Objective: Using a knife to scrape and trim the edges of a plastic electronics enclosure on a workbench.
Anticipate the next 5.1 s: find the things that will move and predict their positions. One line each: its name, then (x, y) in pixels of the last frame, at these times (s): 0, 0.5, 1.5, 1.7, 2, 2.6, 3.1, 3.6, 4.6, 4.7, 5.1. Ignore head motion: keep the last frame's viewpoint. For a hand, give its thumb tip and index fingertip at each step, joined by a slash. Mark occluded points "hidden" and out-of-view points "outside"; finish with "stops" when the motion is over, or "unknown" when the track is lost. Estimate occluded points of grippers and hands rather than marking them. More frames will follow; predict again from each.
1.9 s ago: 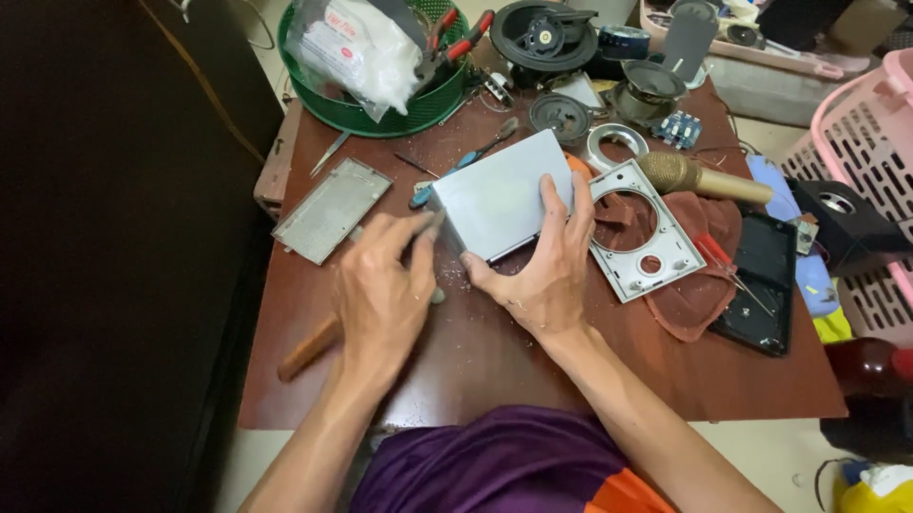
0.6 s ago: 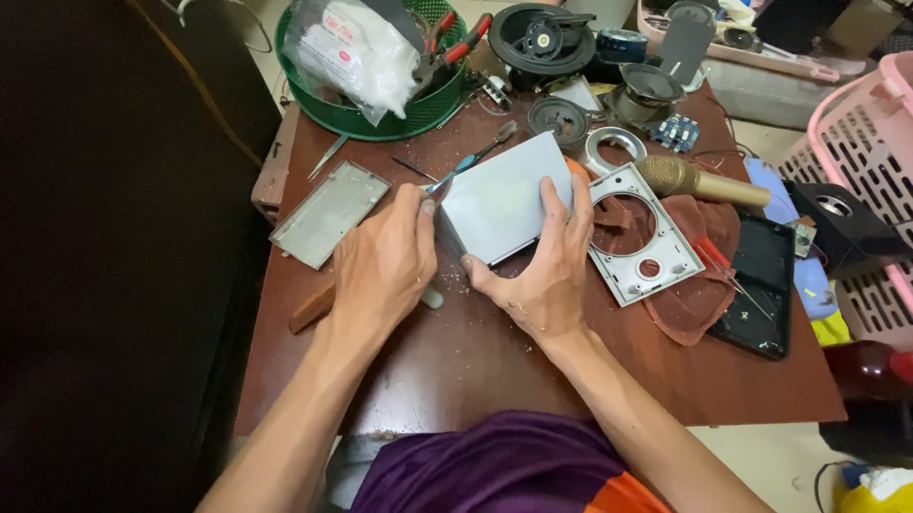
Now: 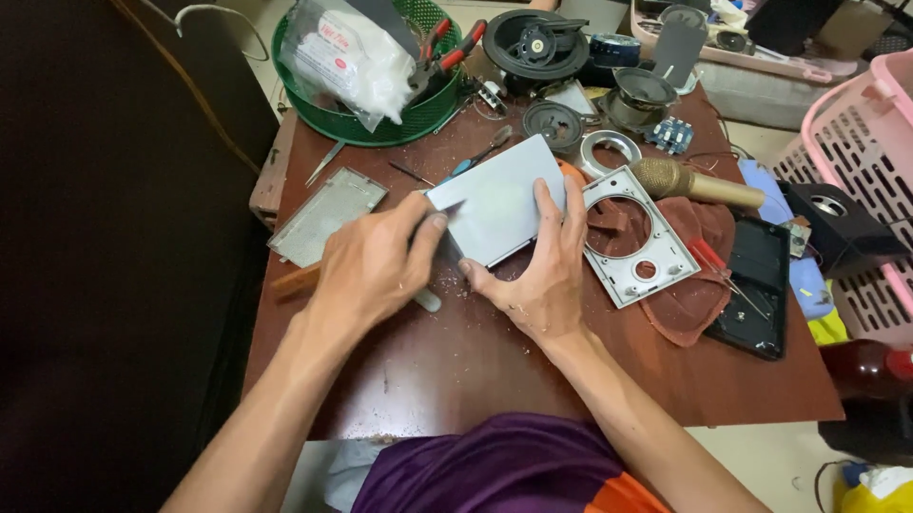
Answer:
grey plastic enclosure box: (499, 202) (498, 202) (498, 202) (498, 202) (498, 204) (500, 201) (509, 199) (517, 197) (502, 201) (501, 201) (496, 205)
wooden-handled knife: (312, 276) (315, 290) (327, 291) (325, 291) (334, 338) (384, 266) (299, 282) (332, 302) (324, 304) (330, 312) (352, 337)
left hand: (434, 223)/(431, 226) (426, 215)/(422, 219) (439, 222)/(428, 232) (438, 221)/(429, 235) (455, 272)/(457, 279) (462, 258)/(466, 259) (427, 198)/(423, 201) (448, 224)/(440, 228) (425, 216)/(413, 222) (429, 218)/(416, 228) (433, 223)/(428, 239)
right hand: (460, 266)/(538, 180) (460, 269)/(537, 182) (460, 264)/(539, 180) (461, 266)/(539, 182) (471, 266)/(544, 182) (470, 266)/(544, 183) (465, 260)/(549, 183) (457, 253)/(562, 180) (493, 267)/(563, 198) (489, 263)/(585, 153) (480, 263)/(564, 182)

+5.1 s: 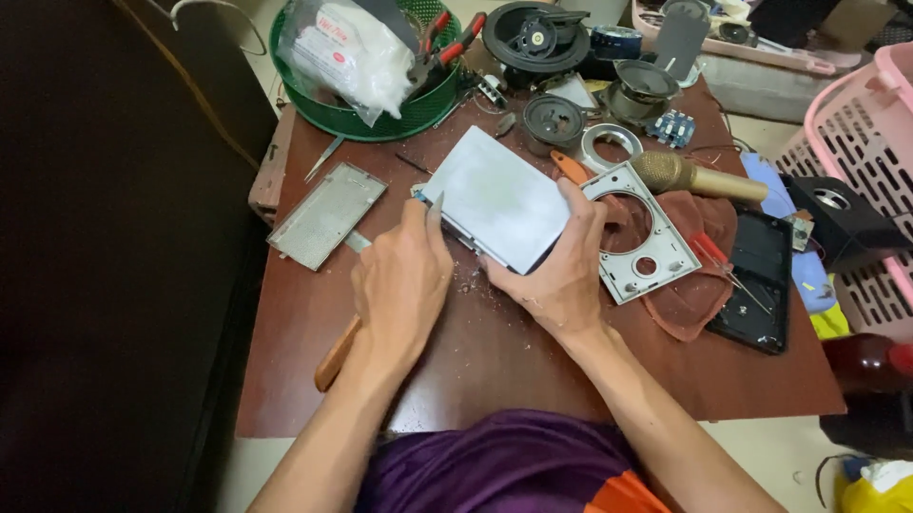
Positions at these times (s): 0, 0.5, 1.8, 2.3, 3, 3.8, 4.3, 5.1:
wooden-handled knife: (351, 333) (371, 340) (346, 314) (370, 347) (374, 339) (369, 319) (363, 320) (379, 341)
left hand: (432, 218)/(427, 235) (474, 249)/(464, 262) (444, 212)/(436, 228) (470, 271)/(464, 281) (480, 261)/(475, 265) (456, 217)/(455, 228) (453, 217)/(453, 231) (480, 261)/(475, 265)

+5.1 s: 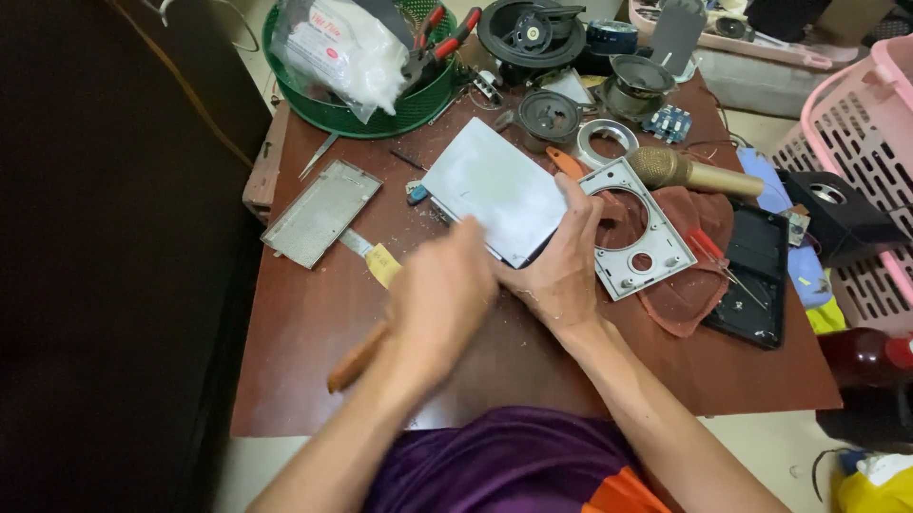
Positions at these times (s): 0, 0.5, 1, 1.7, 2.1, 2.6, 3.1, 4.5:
wooden-handled knife: (375, 339) (360, 325) (356, 305) (342, 293) (343, 299) (342, 294) (347, 293) (359, 267)
left hand: (476, 258)/(472, 262) (472, 230)/(461, 247) (442, 198)/(436, 217) (431, 193)/(432, 213) (444, 196)/(434, 217) (444, 196)/(434, 214) (451, 196)/(443, 213) (462, 192)/(457, 196)

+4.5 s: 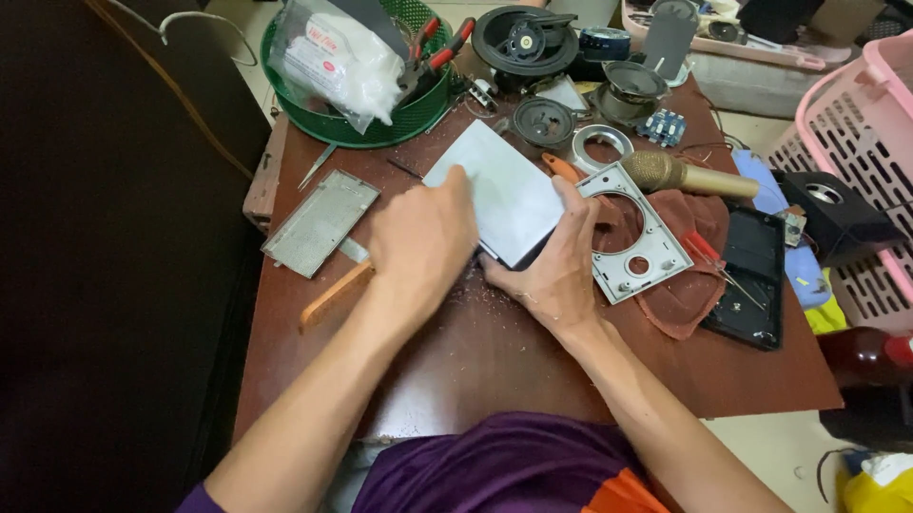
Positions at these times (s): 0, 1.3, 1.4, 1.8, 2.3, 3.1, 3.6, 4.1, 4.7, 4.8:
grey plastic enclosure box: (495, 195) (495, 194) (496, 195) (496, 195) (495, 193) (496, 190) (500, 190) (500, 192) (504, 182) (518, 158)
wooden-handled knife: (358, 276) (370, 316) (376, 319) (379, 332) (362, 320) (368, 327) (383, 345) (380, 361) (340, 364) (332, 339)
left hand: (458, 202)/(454, 205) (471, 232)/(468, 233) (472, 234)/(471, 236) (479, 247)/(477, 248) (460, 228)/(454, 238) (465, 234)/(463, 245) (495, 263)/(488, 270) (495, 281)/(489, 288) (453, 265)/(448, 269) (419, 259)/(428, 250)
right hand: (484, 259)/(560, 170) (480, 256)/(561, 176) (486, 258)/(560, 174) (485, 258)/(561, 176) (478, 257)/(558, 177) (477, 254)/(559, 176) (487, 261)/(563, 178) (491, 266)/(563, 180) (494, 257)/(575, 171) (505, 240)/(600, 156)

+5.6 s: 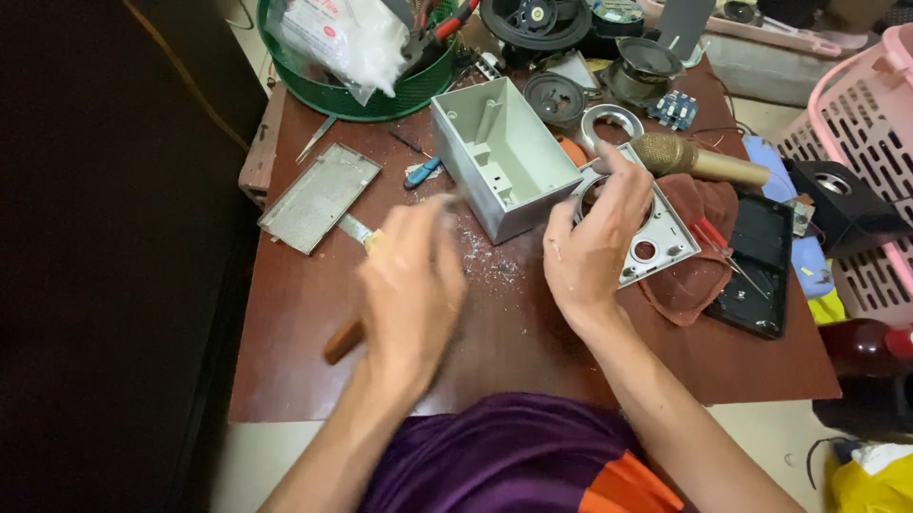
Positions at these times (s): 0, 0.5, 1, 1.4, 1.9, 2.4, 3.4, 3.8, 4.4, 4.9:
grey plastic enclosure box: (504, 157) (506, 156) (495, 150) (557, 156) (505, 178) (524, 152) (524, 152) (518, 153) stops
wooden-handled knife: (355, 333) (405, 349) (351, 346) (352, 295) stops
blue toothbrush: (427, 170) (427, 170) (427, 170) (460, 137) (413, 194) (437, 204) (485, 213) (479, 186) (488, 159) (550, 183)
left hand: (441, 227)/(450, 206) (535, 289)/(533, 280) (461, 273)/(451, 278) (437, 174)/(426, 163) (412, 238)/(415, 209) (420, 258)/(435, 210) (445, 266)/(482, 227) (442, 235)/(472, 194) (456, 208)/(484, 179) (504, 239)/(532, 202)
right hand: (578, 206)/(601, 143) (543, 221)/(582, 160) (479, 222)/(560, 135) (560, 193)/(636, 171) (478, 262)/(603, 156) (545, 191)/(606, 167) (513, 213)/(620, 140) (506, 223)/(612, 141) (504, 233)/(597, 161) (511, 239)/(588, 169)

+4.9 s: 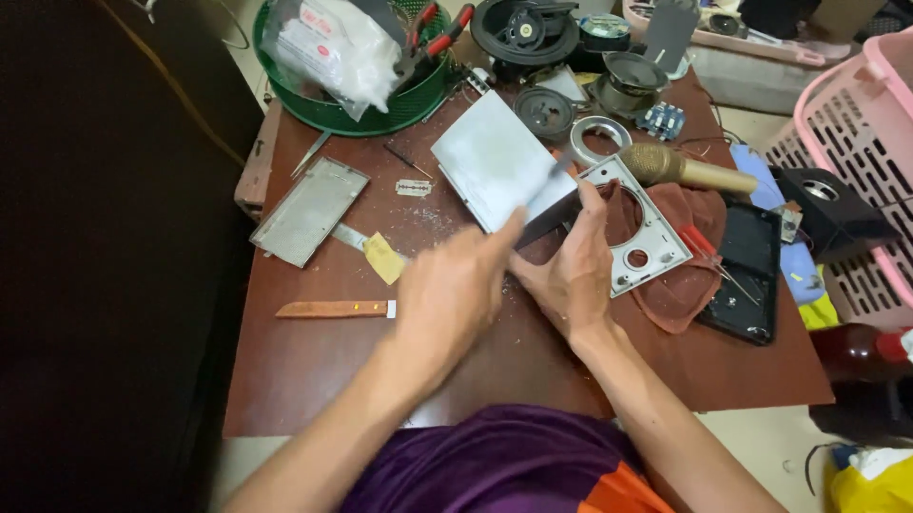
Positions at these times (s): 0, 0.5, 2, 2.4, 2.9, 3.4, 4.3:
grey plastic enclosure box: (505, 168) (490, 162) (501, 156) (495, 158) (493, 162) (497, 158) (484, 171)
blue toothbrush: (531, 201) (398, 208) (454, 174) (494, 200) (491, 209) (429, 190) (423, 192)
left hand: (495, 252)/(522, 215) (386, 246)/(396, 205) (439, 201)/(451, 186) (482, 233)/(490, 222) (468, 233)/(484, 216) (413, 227)/(432, 200) (411, 233)/(422, 203)
right hand: (503, 252)/(577, 183) (531, 242)/(499, 201) (508, 241)/(584, 156) (498, 233)/(573, 153) (513, 241)/(568, 149) (508, 241)/(578, 153) (500, 246)/(560, 153)

